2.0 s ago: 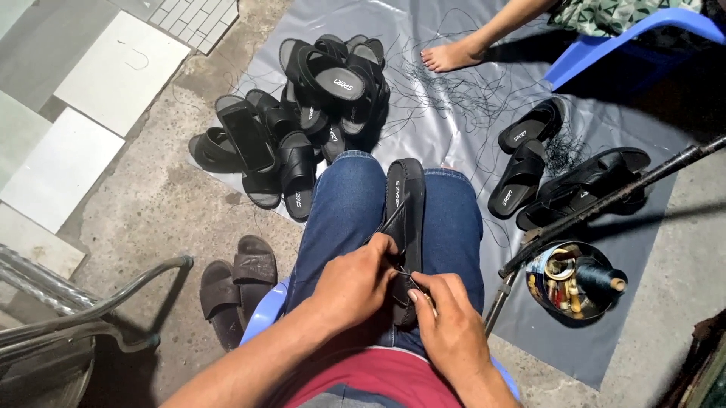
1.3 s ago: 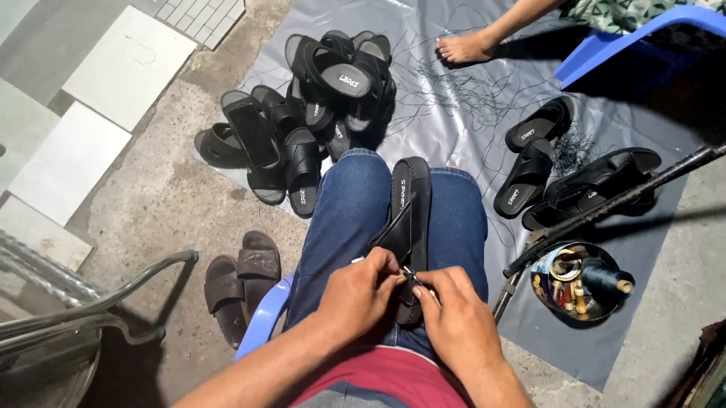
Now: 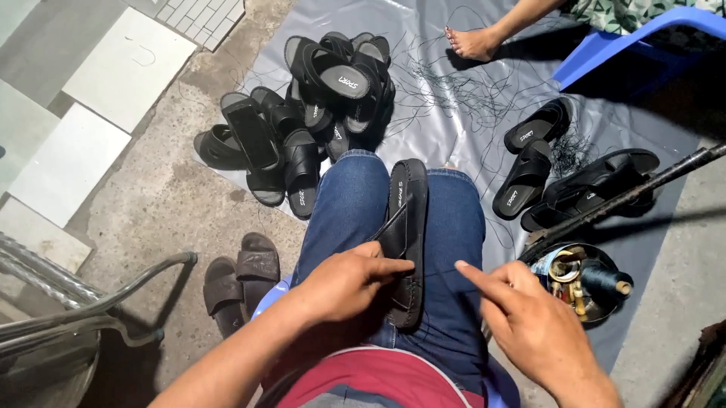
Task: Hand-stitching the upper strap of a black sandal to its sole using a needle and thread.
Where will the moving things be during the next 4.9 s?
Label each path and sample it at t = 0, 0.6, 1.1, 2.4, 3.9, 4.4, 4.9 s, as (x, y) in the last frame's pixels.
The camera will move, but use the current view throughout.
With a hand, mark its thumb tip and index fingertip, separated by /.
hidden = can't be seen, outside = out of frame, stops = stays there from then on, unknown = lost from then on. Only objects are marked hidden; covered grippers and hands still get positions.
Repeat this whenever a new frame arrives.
stitching awl with wooden handle: (430, 280) (456, 281) hidden (466, 272) hidden hidden hidden
left hand: (383, 280)/(413, 265) (415, 278)/(416, 275) (402, 305)/(403, 299) (377, 267)/(403, 253) (418, 298)/(405, 255) (421, 299)/(410, 259) (425, 301)/(413, 259)
right hand: (485, 304)/(459, 266) (431, 283)/(427, 278) (474, 277)/(472, 281) (436, 267)/(434, 264) (451, 281)/(422, 271) (450, 290)/(427, 273) (447, 283)/(426, 272)

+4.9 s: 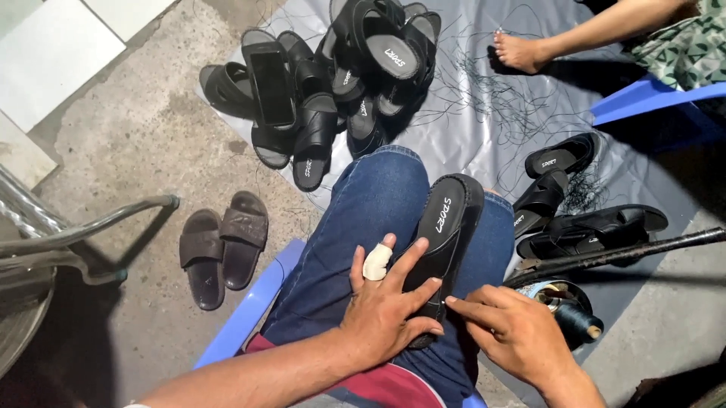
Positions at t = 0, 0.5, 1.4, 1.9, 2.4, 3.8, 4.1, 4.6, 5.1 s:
left hand: (440, 332)/(438, 284) (439, 329)/(436, 283) (439, 328)/(433, 281) (391, 314)/(397, 297) (434, 322)/(436, 324) (442, 324)/(456, 301) (438, 322)/(441, 317) (424, 333)/(429, 327) (398, 317)/(389, 301)
right hand: (466, 317)/(448, 301) (463, 318)/(446, 299) (451, 319)/(443, 299) (452, 322)/(444, 301) (450, 321)/(443, 302) (489, 351)/(467, 305) (460, 322)/(454, 322) (476, 320)/(474, 325) (467, 321)/(471, 299)

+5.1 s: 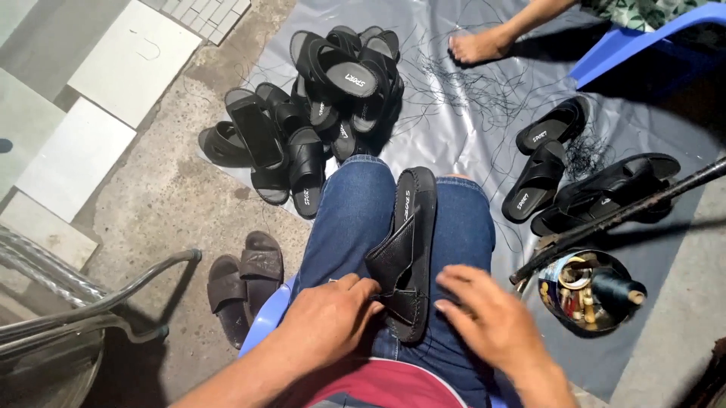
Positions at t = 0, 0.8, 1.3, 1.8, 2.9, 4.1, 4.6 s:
black cross-strap sandal: (407, 254) (409, 254) (409, 251) (442, 193) (354, 152) (409, 273) (417, 269)
stitching awl with wooden handle: (470, 299) (461, 300) (487, 193) (534, 143) (458, 338) (459, 208) (480, 278)
left hand: (379, 307)/(371, 295) (390, 292)/(409, 283) (411, 308)/(415, 277) (356, 264)/(372, 260) (301, 318)/(302, 311) (389, 331)/(371, 322) (396, 334)/(387, 314)
right hand: (448, 300)/(448, 279) (432, 292)/(428, 286) (460, 188)/(467, 173) (500, 142)/(521, 104) (387, 339)/(417, 293) (431, 188)/(436, 200) (437, 273)/(450, 252)

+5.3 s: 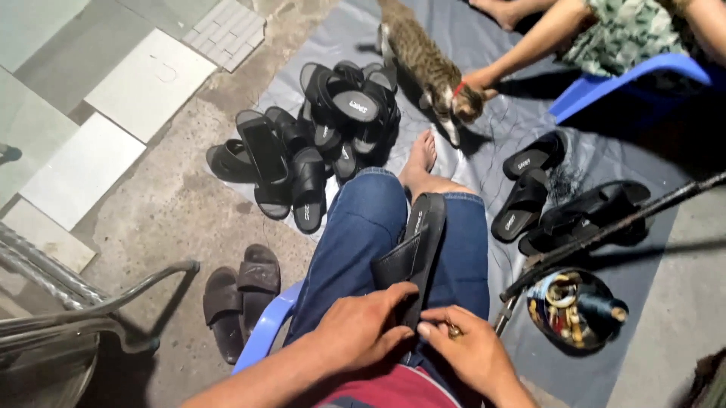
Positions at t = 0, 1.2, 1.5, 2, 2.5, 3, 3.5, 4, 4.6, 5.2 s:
black cross-strap sandal: (413, 263) (407, 272) (411, 278) (411, 278) (418, 271) (421, 265) (419, 266) (421, 261) (422, 261) (429, 261)
stitching awl with wooden handle: (451, 330) (722, 293) (482, 247) (456, 294) (455, 211) (458, 223) (439, 264) (420, 304) (423, 301) (436, 300)
left hand: (408, 333)/(412, 290) (402, 320)/(400, 326) (168, 256)/(179, 230) (322, 296)/(321, 291) (415, 335)/(407, 281) (419, 334)/(413, 306) (418, 319)/(410, 305) (415, 315)/(412, 295) (417, 316)/(417, 285) (430, 316)/(430, 288)
right hand: (423, 327)/(419, 320) outside (455, 240)/(453, 223) (427, 294)/(442, 283) (429, 207)/(438, 183) (433, 216)/(442, 200) (456, 271)/(436, 249) (447, 315)/(425, 299) (454, 313)/(427, 296) (454, 318)/(438, 299)

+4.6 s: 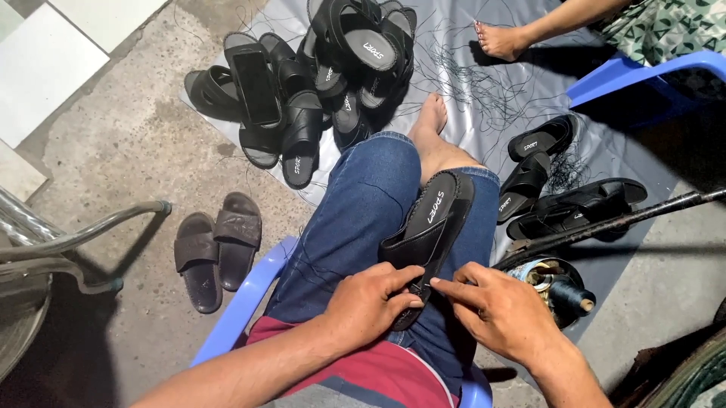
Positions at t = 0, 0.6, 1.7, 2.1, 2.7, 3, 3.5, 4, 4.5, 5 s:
left hand: (419, 302)/(422, 269) (431, 303)/(434, 272) (428, 302)/(431, 271) (426, 302)/(430, 271) (424, 301)/(428, 270) (422, 300)/(426, 269) (419, 298)/(424, 268) (396, 315)/(399, 314) (406, 279)/(405, 266) (414, 280)/(414, 264)
right hand: (458, 303)/(432, 281) (455, 306)/(440, 285) (449, 311)/(441, 282) (456, 303)/(437, 283) (454, 303)/(435, 283) (452, 302)/(432, 283) (437, 297)/(431, 279) (439, 299)/(428, 284) stops

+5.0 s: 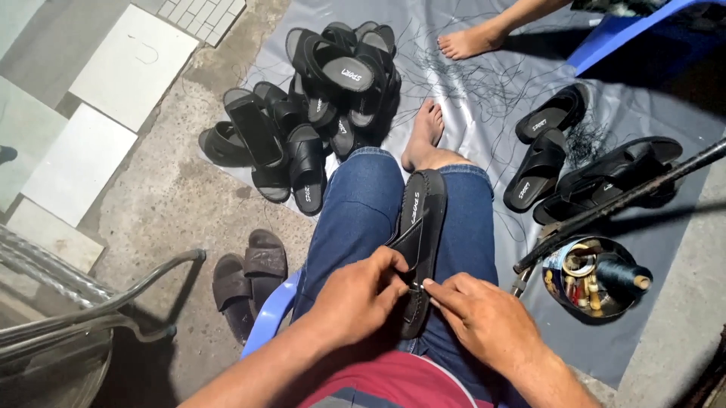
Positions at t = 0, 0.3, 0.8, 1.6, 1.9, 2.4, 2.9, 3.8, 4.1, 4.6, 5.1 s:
stitching awl with wooden handle: (422, 288) (419, 289) (421, 287) (422, 290) (422, 290) (420, 288) (419, 288) (496, 310) (472, 299) (465, 294) (459, 290)
left hand: (404, 286)/(402, 272) (400, 287)/(398, 278) (404, 294)/(402, 289) (395, 291)/(393, 286) (400, 292)/(401, 287) (402, 294)/(399, 282) (396, 290)/(394, 280) (396, 291)/(403, 279) (396, 320)/(389, 297) (387, 287)/(388, 288) (375, 314)/(376, 315)
right hand: (437, 307)/(425, 285) (432, 306)/(424, 285) (435, 309)/(426, 284) (433, 310)/(428, 288) (431, 306)/(426, 288) (429, 304)/(427, 287) (431, 305)/(425, 286) (462, 317)/(460, 274) (446, 299)/(444, 302) (489, 272)/(480, 256) (443, 288)/(442, 278)

